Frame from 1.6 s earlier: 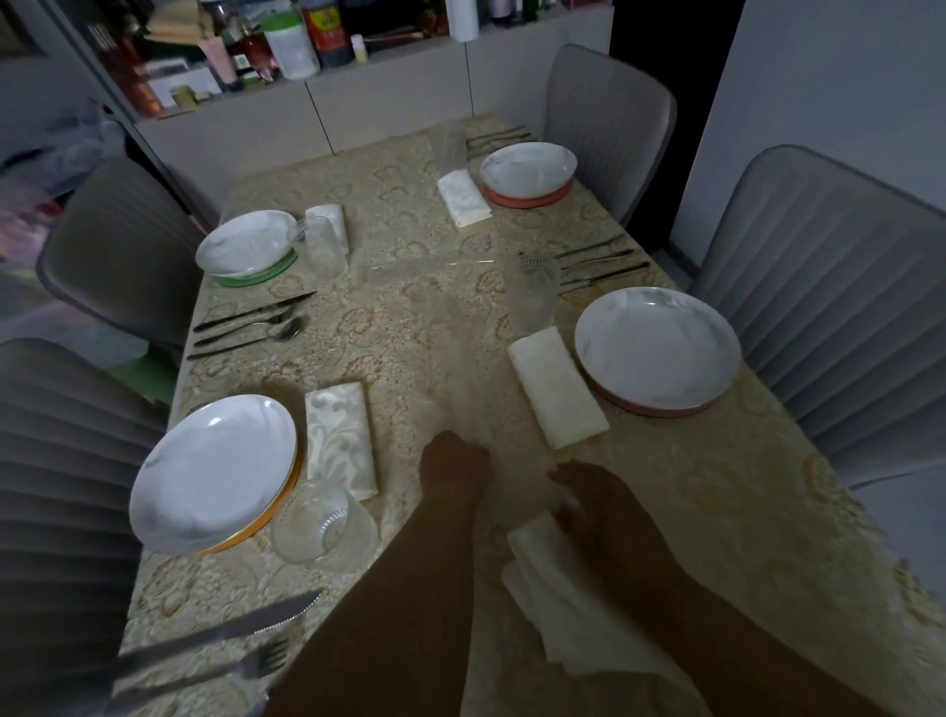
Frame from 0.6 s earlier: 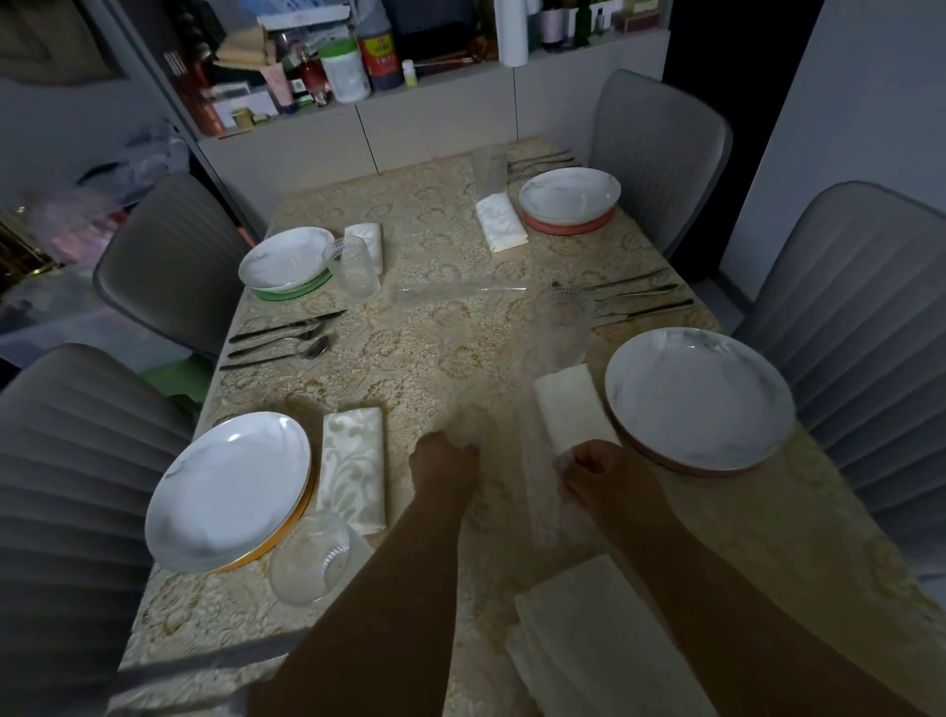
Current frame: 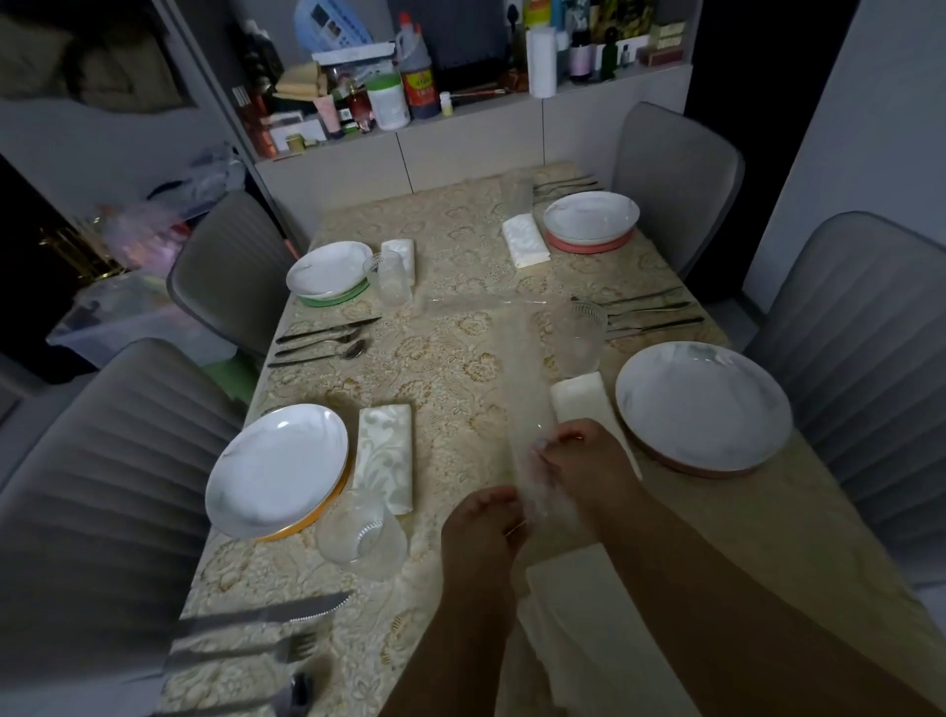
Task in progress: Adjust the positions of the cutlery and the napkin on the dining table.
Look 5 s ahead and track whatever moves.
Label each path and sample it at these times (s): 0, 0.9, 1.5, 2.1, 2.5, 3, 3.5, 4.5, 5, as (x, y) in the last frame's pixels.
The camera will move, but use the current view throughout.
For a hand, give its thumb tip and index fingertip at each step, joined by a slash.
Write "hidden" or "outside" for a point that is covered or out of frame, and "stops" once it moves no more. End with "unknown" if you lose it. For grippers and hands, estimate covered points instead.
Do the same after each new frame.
clear plastic sleeve: (528, 414) (552, 337) (593, 323) (593, 320) (580, 320) (572, 326) (523, 347) (580, 325) (530, 332)
clear plastic sleeve: (480, 305) (480, 305) (480, 305) (489, 306) (490, 309) (488, 309) (506, 309) hidden hidden
clear plastic sleeve: hidden hidden hidden hidden hidden hidden hidden (482, 291) (505, 285)
left hand: (516, 508)/(523, 491) (491, 329)/(478, 320) (540, 334)/(533, 310) (530, 337)/(510, 320) (527, 342)/(521, 321) (514, 338)/(501, 332) (508, 314)/(500, 306) (524, 318)/(511, 311) (511, 293)/(524, 304)
right hand: (536, 444)/(542, 442) (562, 351)/(552, 361) (603, 354)/(599, 361) (603, 346)/(595, 355) (589, 349)/(583, 358) (582, 355)/(575, 368) (525, 349)/(528, 359) (589, 353)/(592, 337) (543, 343)/(535, 342)

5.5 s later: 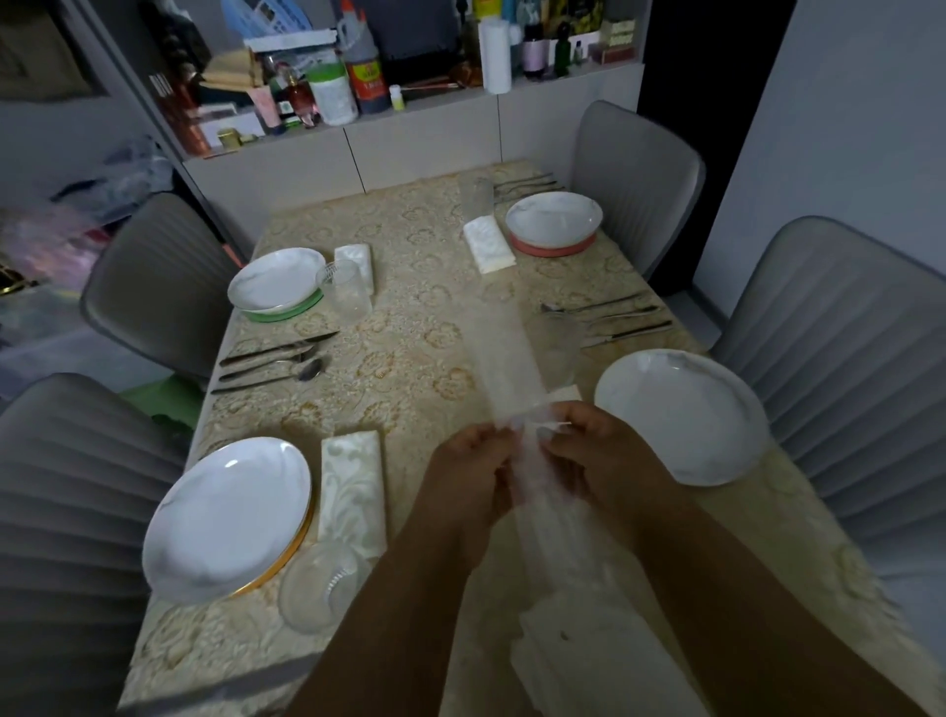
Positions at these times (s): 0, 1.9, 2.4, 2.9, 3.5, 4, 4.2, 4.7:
clear plastic sleeve: (525, 429) (530, 655) (530, 695) hidden hidden hidden hidden hidden
loosely folded cream napkin: (599, 658) outside outside outside outside hidden outside outside
left hand: (520, 429)/(532, 425) (527, 673)/(528, 666) outside/(558, 693) outside outside outside outside outside
right hand: (539, 428)/(522, 419) (575, 591)/(548, 617) unknown

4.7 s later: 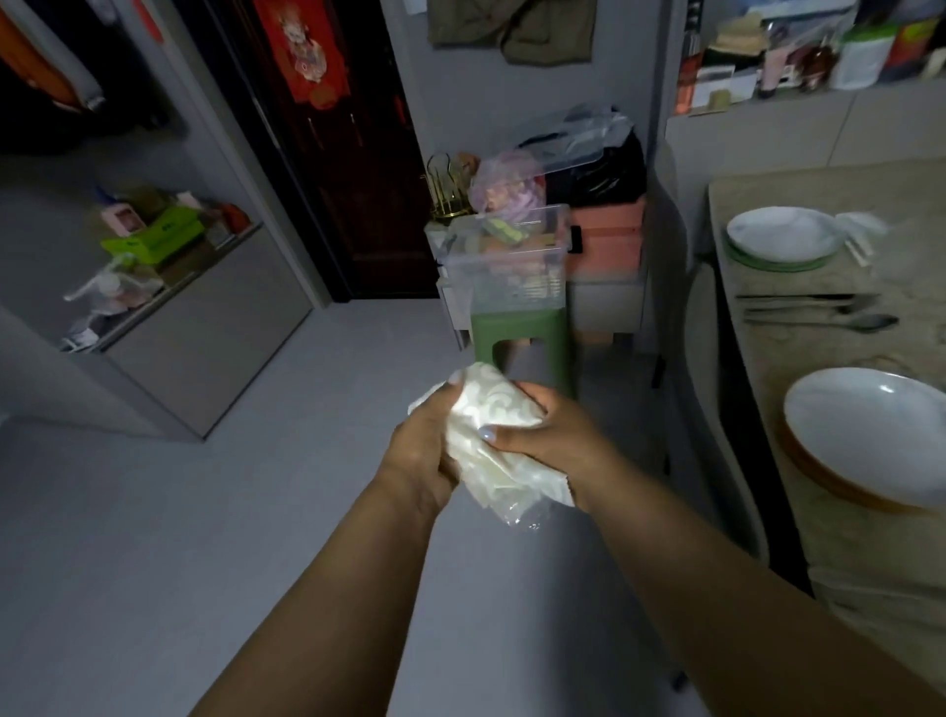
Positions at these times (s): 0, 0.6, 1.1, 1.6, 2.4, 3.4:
loosely folded cream napkin: (495, 436) (435, 249) (478, 201) (495, 189) (506, 245) (514, 264)
left hand: (469, 378)/(479, 395) (412, 238)/(414, 246) (460, 194)/(465, 198) (474, 183)/(479, 187) (490, 246)/(491, 246) (501, 256)/(499, 259)
right hand: (475, 434)/(496, 392) (444, 248)/(453, 244) (492, 200)/(501, 184) (509, 180)/(528, 182) (520, 240)/(535, 244) (529, 253)/(540, 259)

